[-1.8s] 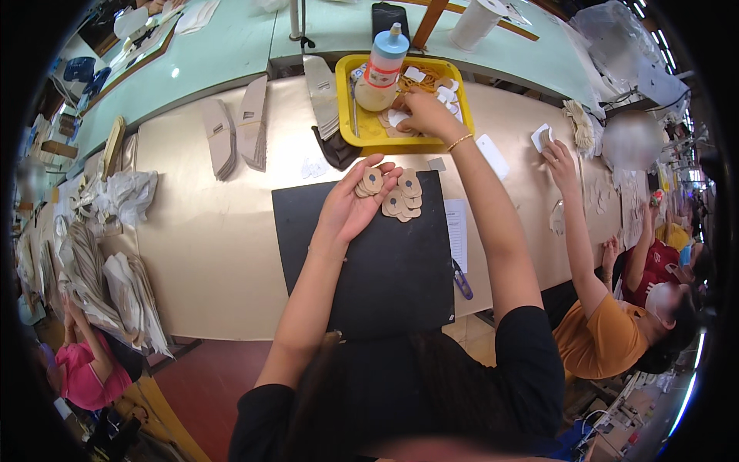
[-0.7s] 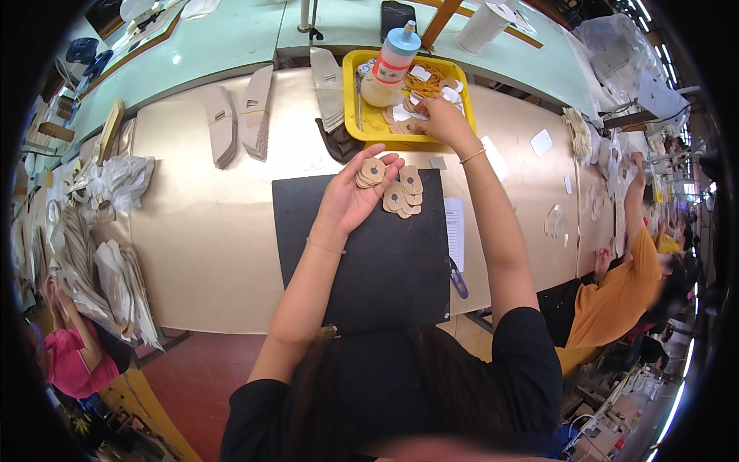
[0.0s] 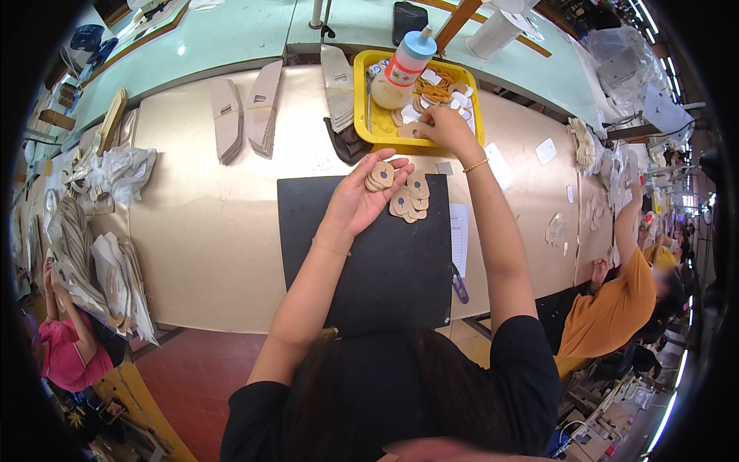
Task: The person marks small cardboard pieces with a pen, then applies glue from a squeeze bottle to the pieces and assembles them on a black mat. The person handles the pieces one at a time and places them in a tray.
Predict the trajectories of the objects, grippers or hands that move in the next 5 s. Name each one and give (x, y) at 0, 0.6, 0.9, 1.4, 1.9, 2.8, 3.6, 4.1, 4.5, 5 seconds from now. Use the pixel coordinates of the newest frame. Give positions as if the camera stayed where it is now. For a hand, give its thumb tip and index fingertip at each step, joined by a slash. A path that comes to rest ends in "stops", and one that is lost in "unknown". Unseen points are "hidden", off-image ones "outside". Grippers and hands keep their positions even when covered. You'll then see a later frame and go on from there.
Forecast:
small brown cardboard piece: (410, 131) (426, 121) (401, 165) hidden hidden hidden hidden hidden hidden hidden
left hand: (371, 156)/(393, 154) (367, 154)/(391, 149) (364, 152)/(395, 145) (362, 152)/(389, 149) (367, 151)/(386, 149) (365, 151)/(389, 147) (363, 155)/(378, 145) (361, 155)/(379, 147) (367, 155)/(384, 150) (371, 154)/(387, 150)
right hand: (420, 134)/(424, 125) (424, 120)/(431, 116) (403, 156)/(404, 143) (405, 124)/(406, 113) (416, 116)/(412, 110) (408, 160)/(393, 145) (433, 102)/(432, 98) (430, 103)/(432, 99) (422, 96)/(428, 92) (430, 90)/(433, 89)

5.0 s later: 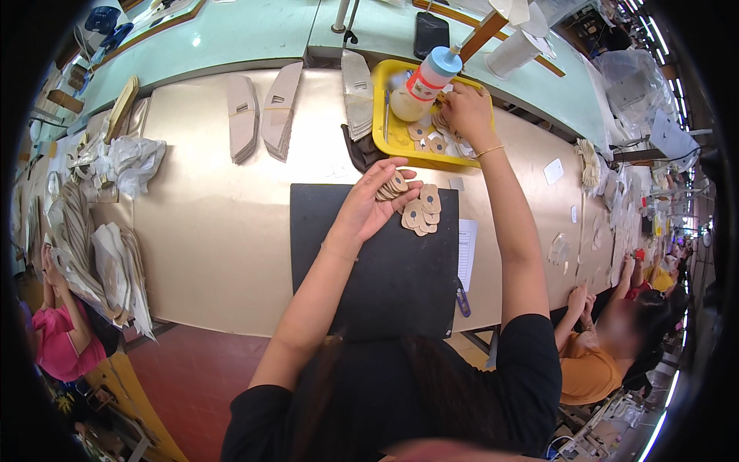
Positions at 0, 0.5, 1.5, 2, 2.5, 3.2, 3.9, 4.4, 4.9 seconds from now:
glue squeeze bottle with red band and blue cap: (424, 85) (424, 85) (424, 85) (424, 85) (424, 85) (424, 85) (424, 85) (416, 99) (461, 145)
stack of small brown cardboard pieces: (391, 186) (388, 182) (372, 172) (376, 174) (379, 174) (395, 184) (395, 185) (373, 180) (363, 198)
small brown cardboard piece: hidden hidden (415, 135) (435, 128) (405, 161) hidden hidden hidden hidden
small brown cardboard piece: hidden hidden hidden hidden hidden (426, 172) (403, 179) hidden hidden
left hand: (387, 165)/(402, 162) (381, 161)/(400, 154) (357, 153)/(379, 139) (366, 154)/(384, 145) (367, 156)/(388, 142) (398, 176)/(408, 161) (397, 176)/(406, 164) (377, 169)/(384, 151) (369, 183)/(368, 168)
right hand: (447, 104)/(449, 103) (449, 122)/(452, 115) (420, 136)/(428, 131) (442, 132)/(441, 124) (418, 157)/(416, 148) (423, 169)/(424, 161) (431, 156)/(436, 143) (466, 83)/(422, 82) (448, 201)/(482, 142)

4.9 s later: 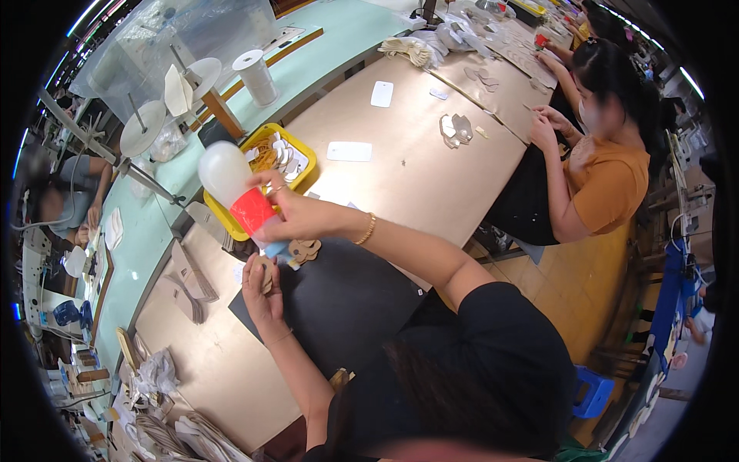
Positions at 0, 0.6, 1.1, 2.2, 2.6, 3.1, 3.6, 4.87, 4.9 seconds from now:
glue squeeze bottle with red band and blue cap: (245, 200) (359, 195) (378, 174) (333, 256) (334, 205) (338, 186) (342, 181) (352, 203) (348, 199)
stack of small brown cardboard pieces: (267, 275) (324, 310) (329, 313) (338, 313) (328, 318) (325, 318) (330, 317) (328, 294) (324, 292)
small brown cardboard piece: hidden hidden hidden hidden (335, 310) (340, 301) (347, 298) (332, 281) (328, 279)
left hand: (257, 266)/(254, 256) (319, 305)/(314, 293) (330, 307)/(326, 295) (338, 310)/(336, 298) (330, 311)/(327, 299) (333, 305)/(330, 295) (338, 303)/(337, 294) (327, 284)/(324, 279) (324, 282)/(321, 278)
right hand: (261, 239)/(251, 183) (348, 258)/(340, 219) (404, 145)/(354, 146) (323, 290)/(310, 242) (340, 212)/(316, 179) (347, 152)/(319, 163) (352, 144)/(328, 153) (331, 217)/(335, 191) (329, 216)/(333, 190)

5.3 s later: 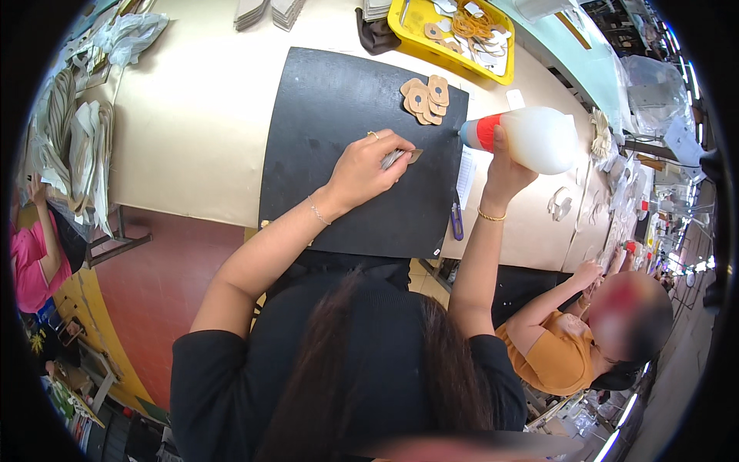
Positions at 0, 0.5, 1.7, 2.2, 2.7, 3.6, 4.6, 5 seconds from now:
glue squeeze bottle with red band and blue cap: (517, 137) (517, 147) (554, 159) (546, 148) (569, 152) (577, 198) (556, 209) (543, 212)
stack of small brown cardboard pieces: (395, 158) (392, 154) (386, 147) (392, 165) (411, 176) (410, 167) (409, 160) (411, 159)
small brown cardboard piece: (413, 156) (413, 152) (407, 149) (427, 170) (456, 186) (446, 179) (443, 171) (445, 170)
left hand: (407, 153)/(408, 149) (404, 153)/(404, 149) (401, 146)/(402, 143) (417, 163)/(417, 157) (444, 176)/(440, 169) (438, 174)/(434, 168) (435, 163)/(433, 162) (439, 164)/(433, 160)
right hand: (495, 130)/(520, 126) (493, 135)/(518, 130) (587, 176)/(561, 138) (575, 155)/(552, 126) (601, 158)/(566, 133) (570, 210)/(601, 174) (558, 233)/(580, 183) (530, 232)/(564, 181)

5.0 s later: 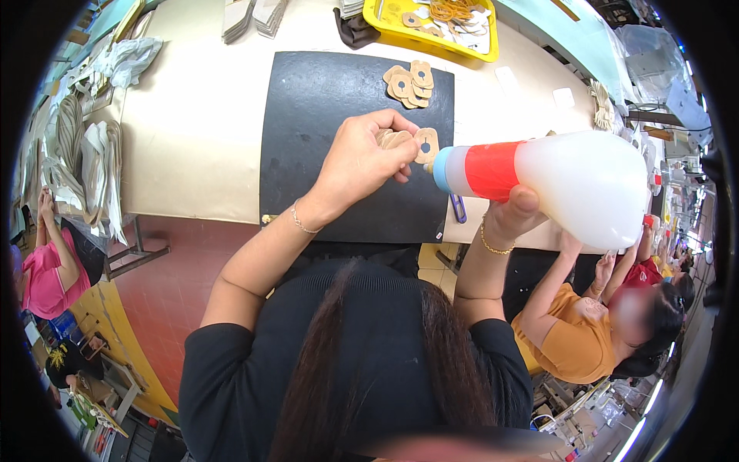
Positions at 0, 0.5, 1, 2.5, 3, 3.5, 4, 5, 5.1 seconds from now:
glue squeeze bottle with red band and blue cap: (533, 177) (539, 178) (549, 175) (550, 151) (549, 174) (529, 179) (548, 184) (553, 166) (556, 171)
stack of small brown cardboard pieces: (394, 141) (396, 140) (396, 132) (398, 124) (390, 121) (393, 117) (365, 81) (392, 99) (392, 99)
small brown cardboard piece: (426, 146) (429, 147) (428, 138) (401, 80) (401, 80) hidden hidden hidden hidden
small brown cardboard piece: hidden hidden hidden (428, 125) (424, 122) (428, 117) (389, 77) (431, 106) (430, 105)
left hand: (421, 142)/(417, 140) (419, 141)/(419, 141) (419, 134)/(415, 133) (429, 128)/(427, 116) (422, 116)/(412, 118) (423, 115)/(416, 123) (390, 74)/(382, 78) (431, 102)/(416, 107) (430, 101)/(415, 106)
right hand: (517, 197)/(555, 145) (524, 192)/(564, 148) (558, 195)/(564, 144) (509, 139)/(534, 119) (516, 172)/(545, 139) (477, 176)/(512, 139) (525, 185)/(558, 152) (524, 161)/(549, 132) (529, 167)/(553, 135)

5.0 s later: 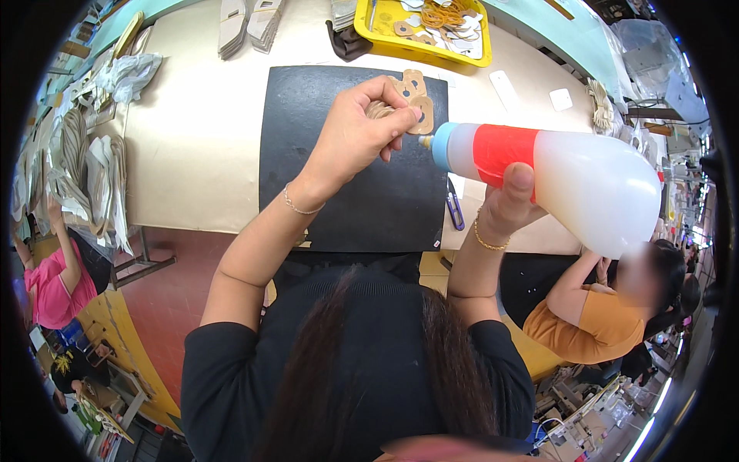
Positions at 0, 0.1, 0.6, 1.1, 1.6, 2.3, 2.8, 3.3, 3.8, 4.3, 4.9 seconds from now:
glue squeeze bottle with red band and blue cap: (543, 170) (547, 174) (552, 179) (537, 155) (529, 165) (521, 184) (534, 186) (539, 184) (537, 161) (537, 166) (531, 156)
stack of small brown cardboard pieces: (382, 111) (382, 111) (372, 120) (363, 129) (379, 137) (367, 127) (360, 128) (353, 96) (363, 121) (363, 121) (373, 130)
small brown cardboard piece: (420, 115) (420, 115) (365, 78) (365, 77) (365, 77) (365, 77) (365, 77) hidden hidden hidden hidden
small brown cardboard piece: hidden hidden hidden (398, 123) (411, 132) (402, 126) (397, 127) (370, 76) stops
small brown cardboard piece: hidden hidden hidden hidden hidden hidden hidden hidden (397, 121) (402, 120) (407, 142)
left hand: (420, 112)/(406, 117) (419, 111)/(405, 117) (355, 70)/(347, 68) (391, 123)/(392, 109) (407, 130)/(413, 115) (404, 121)/(391, 125) (393, 124)/(383, 129) (365, 78)/(362, 80) (394, 117)/(392, 115) (397, 114)/(393, 111) (406, 137)/(387, 109)
right hand: (512, 166)/(539, 136) (517, 173)/(544, 138) (528, 178)/(557, 144) (497, 149)/(529, 117) (488, 163)/(528, 122) (477, 186)/(525, 140) (505, 192)/(533, 149) (509, 188)/(529, 153) (498, 158)/(527, 124) (500, 159)/(533, 129) (486, 161)/(516, 120)

